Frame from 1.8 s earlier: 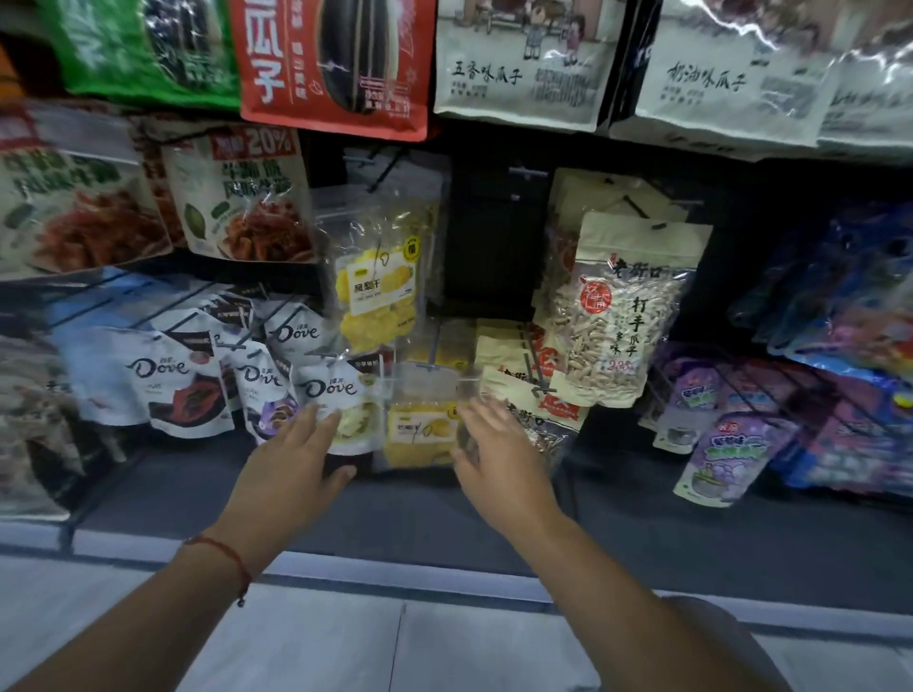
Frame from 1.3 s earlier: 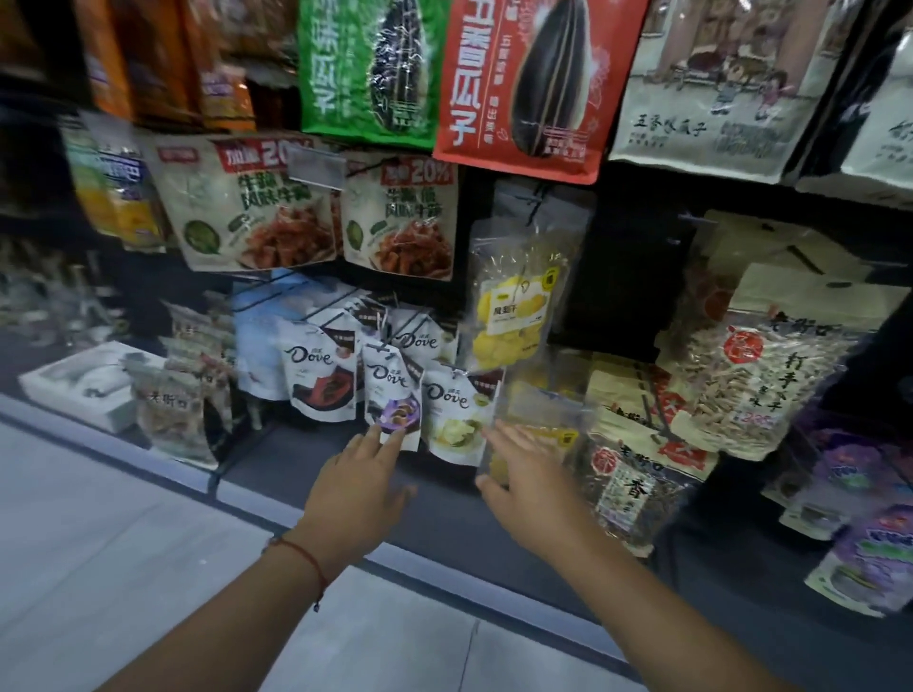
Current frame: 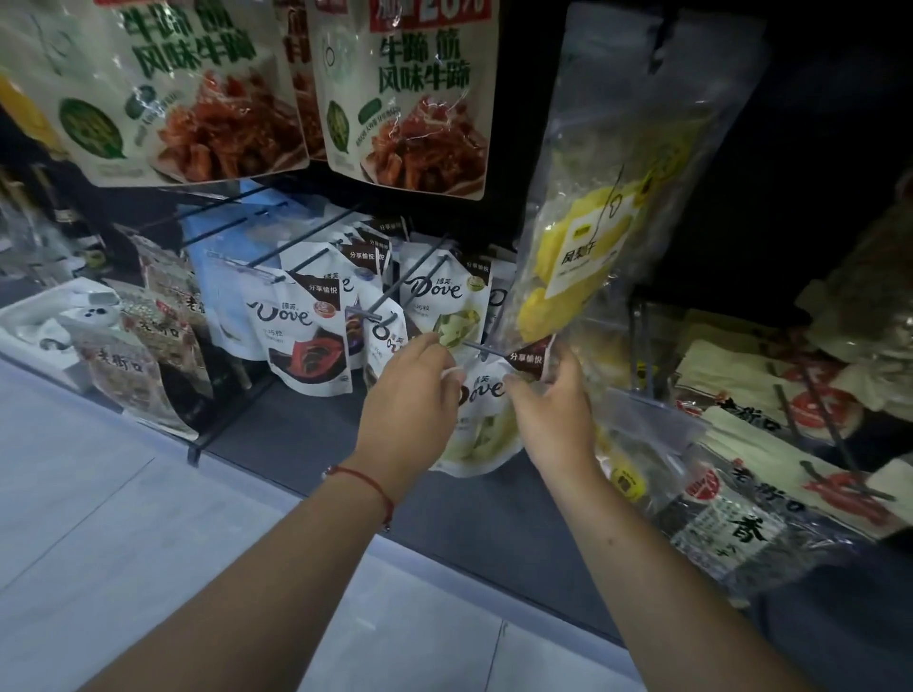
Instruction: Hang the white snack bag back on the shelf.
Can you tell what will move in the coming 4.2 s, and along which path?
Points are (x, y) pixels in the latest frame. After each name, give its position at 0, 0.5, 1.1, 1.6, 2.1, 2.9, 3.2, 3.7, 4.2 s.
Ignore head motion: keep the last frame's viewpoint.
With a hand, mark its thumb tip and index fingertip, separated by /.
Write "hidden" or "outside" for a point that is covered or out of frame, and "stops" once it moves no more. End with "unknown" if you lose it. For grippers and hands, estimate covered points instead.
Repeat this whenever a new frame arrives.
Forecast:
white Dove pouch with pale green picture: (479, 414) (431, 524) (315, 538) (320, 433) (329, 415) (380, 392) (390, 365) (406, 361) (388, 357)
white Dove pouch with purple picture: (384, 342) (384, 342) (384, 342) (378, 362) (393, 367) (468, 490) (463, 473) (464, 440) (460, 430)
left hand: (456, 369)/(448, 380) (394, 466)/(398, 441) (265, 465)/(227, 516) (292, 387)/(282, 409) (284, 377)/(290, 389) (355, 332)/(360, 334) (372, 315)/(380, 324) (362, 316)/(362, 298) (410, 387)/(411, 346)
right hand: (505, 372)/(537, 342) (457, 448)/(458, 459) (341, 431)/(347, 450) (388, 333)/(408, 294) (422, 330)/(396, 321) (470, 420)/(457, 421) (470, 417)/(458, 420) (498, 391)/(480, 391) (493, 365)/(488, 361)

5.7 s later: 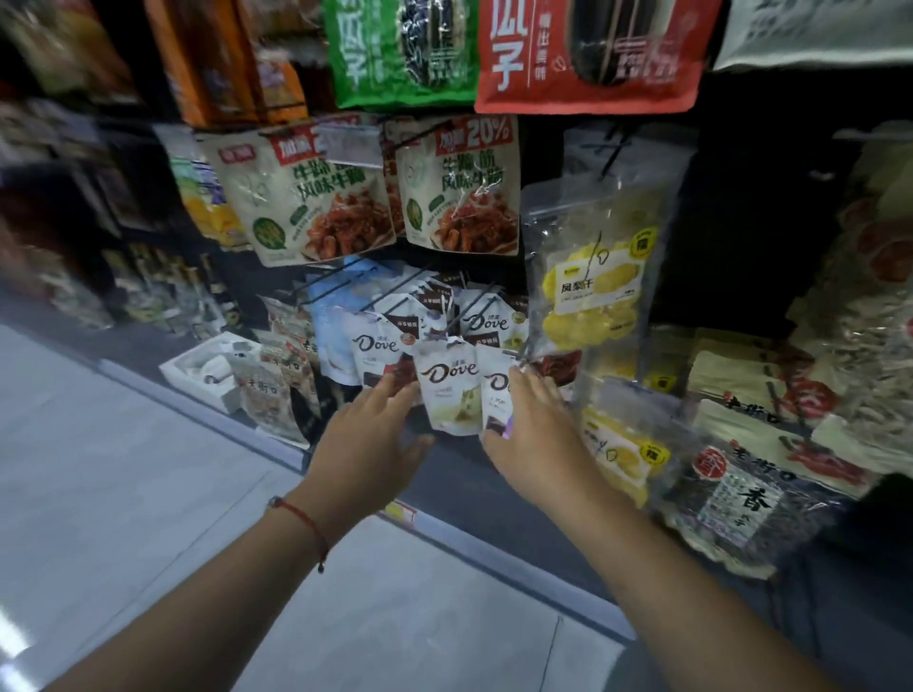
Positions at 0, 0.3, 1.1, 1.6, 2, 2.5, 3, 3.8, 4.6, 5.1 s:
left hand: (431, 434)/(414, 376) (378, 465)/(353, 408) (281, 304)/(281, 269) (66, 168)/(126, 149) (168, 133)/(238, 120) outside outside (222, 47)/(281, 38) (469, 318)/(493, 279) (490, 352)/(487, 357)
right hand: (482, 418)/(515, 355) (434, 447)/(449, 382) (319, 295)/(341, 258) (93, 97)/(155, 79) (216, 67)/(295, 50) outside outside (292, 68)/(353, 52) (474, 340)/(501, 304) (508, 384)/(514, 349)

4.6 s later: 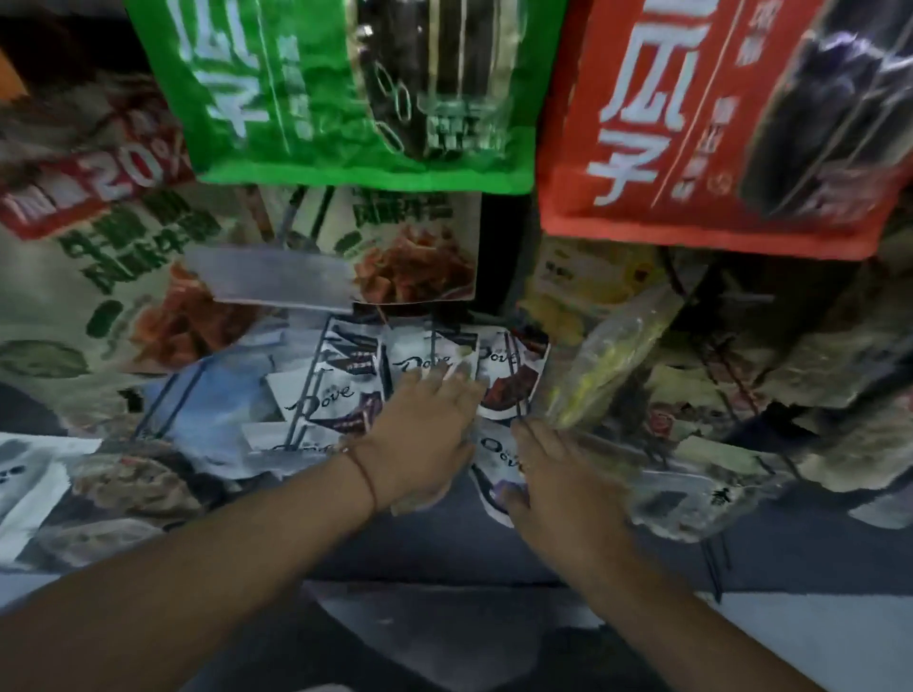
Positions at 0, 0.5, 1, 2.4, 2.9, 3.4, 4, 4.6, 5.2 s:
white Dove pouch with purple picture: (499, 468) (504, 492) (464, 579) (268, 513) (317, 481) (300, 500) (315, 461) (327, 450) (327, 450)
white Dove pouch with dark red chocolate picture: (317, 435) (317, 435) (317, 435) (332, 506) (388, 576) (390, 585) (393, 544) (443, 554) (529, 522)
left hand: (474, 432)/(484, 366) (491, 447)/(487, 452) (440, 531)/(428, 543) (229, 466)/(240, 475) (284, 440)/(294, 450) (282, 446)/(294, 443) (285, 431)/(288, 422) (389, 518)/(392, 472) (515, 478)/(509, 481)
right hand: (500, 472)/(513, 407) (531, 490)/(529, 447) (492, 542)/(472, 524) (318, 473)/(324, 469) (386, 549)/(397, 559) (405, 559)/(410, 568) (407, 518)/(411, 518) (461, 519)/(458, 516) (547, 478)/(545, 484)

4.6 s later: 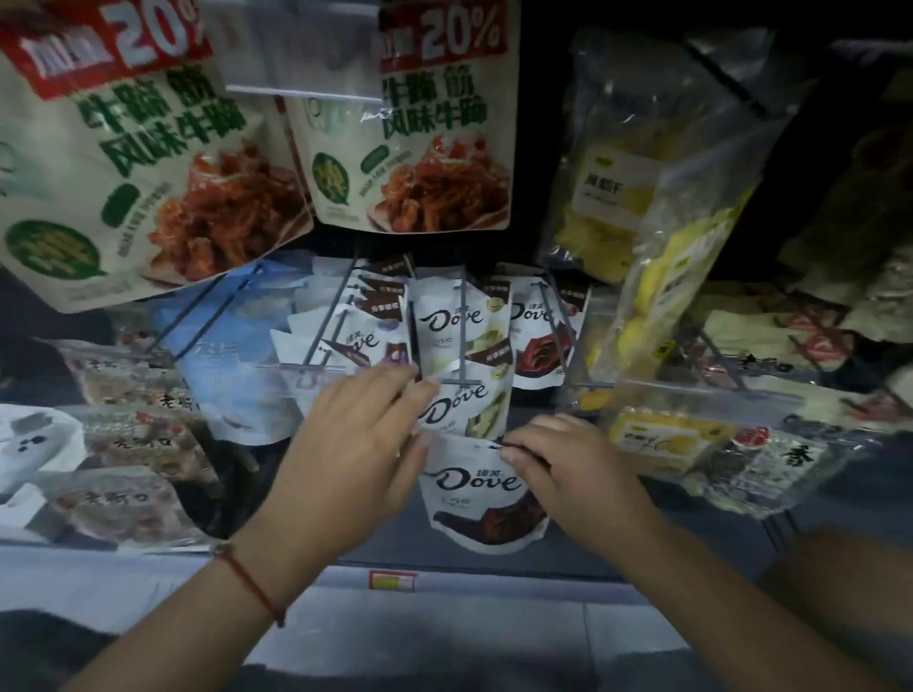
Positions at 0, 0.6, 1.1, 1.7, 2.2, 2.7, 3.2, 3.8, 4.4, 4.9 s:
white Dove pouch with dark red chocolate picture: (482, 492) (592, 453) (577, 423) (571, 409) (529, 393) stops
cream beef tendon snack bag with red 20% label: (128, 150) (128, 150) (128, 150) (128, 150) (128, 150) (128, 150) (128, 150) (148, 189) (149, 268) (301, 309)
left hand: (420, 432)/(424, 384) (567, 400)/(558, 408) (518, 409)/(534, 405) (516, 397)/(529, 369) (538, 413)/(532, 348) (324, 337)/(295, 256) outside outside outside (94, 110)/(114, 130)
right hand: (503, 446)/(500, 448) (605, 399)/(602, 410) (595, 386)/(586, 388) (589, 377)/(586, 375) (621, 399)/(613, 368) (380, 293)/(368, 183) (6, 74)/outside (43, 11)/(55, 22) outside (270, 131)/(275, 144)

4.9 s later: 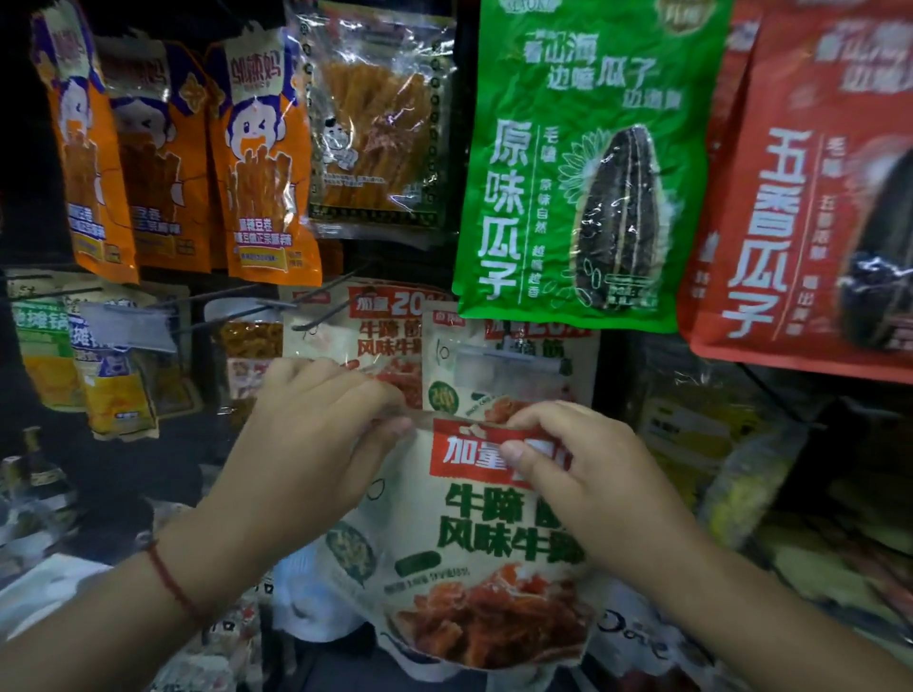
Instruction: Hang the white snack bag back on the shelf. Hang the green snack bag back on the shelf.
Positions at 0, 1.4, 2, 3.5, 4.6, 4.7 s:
cream beef tendon snack bag with red 20% label: (464, 535) (488, 437) (514, 449) stops
left hand: (405, 418)/(395, 418) (437, 393)/(444, 345) (442, 448)/(431, 382) (579, 120)/(552, 73) (607, 54)/(554, 51) (575, 50)/(540, 50)
right hand: (501, 438)/(503, 445) (553, 425)/(550, 386) (554, 448)/(543, 375) outside outside outside

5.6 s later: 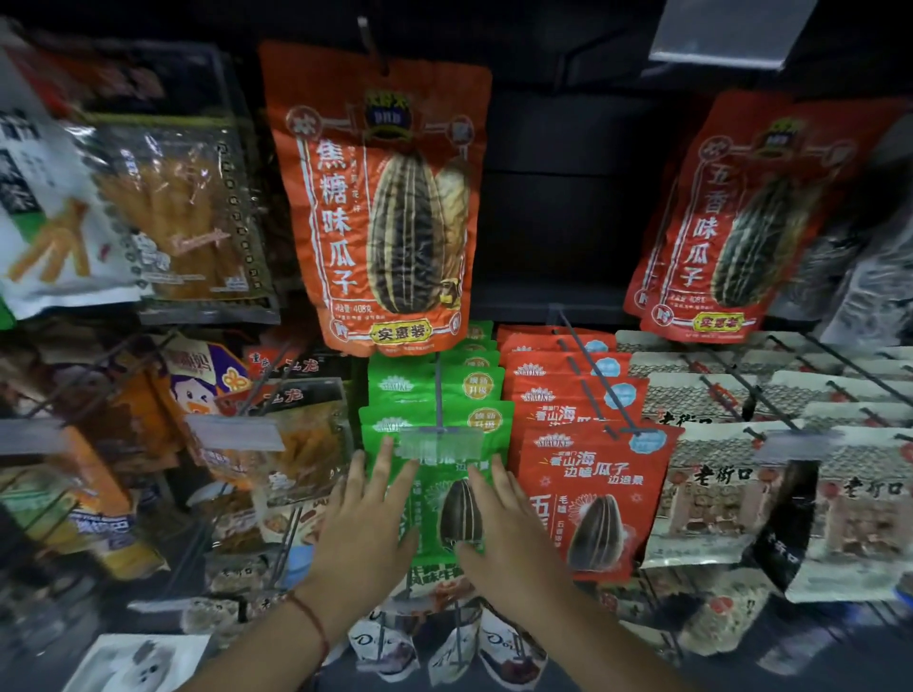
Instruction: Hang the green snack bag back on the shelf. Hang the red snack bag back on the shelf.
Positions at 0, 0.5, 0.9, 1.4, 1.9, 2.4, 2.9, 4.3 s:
green sunflower seed bag: (435, 482) (435, 482) (437, 470) (431, 467) (434, 452) stops
left hand: (419, 518)/(414, 448) (422, 493)/(413, 436) (419, 492)/(382, 426) (391, 461)/(379, 448) (417, 439)/(382, 441) (409, 457)/(384, 448) (399, 531)/(375, 475) (561, 535)/(560, 466)
right hand: (455, 533)/(469, 449) (438, 505)/(452, 437) (449, 490)/(482, 448) (454, 451)/(484, 475) (432, 435)/(443, 458) (438, 462)/(476, 472) (432, 508)/(456, 474) (622, 522)/(633, 453)

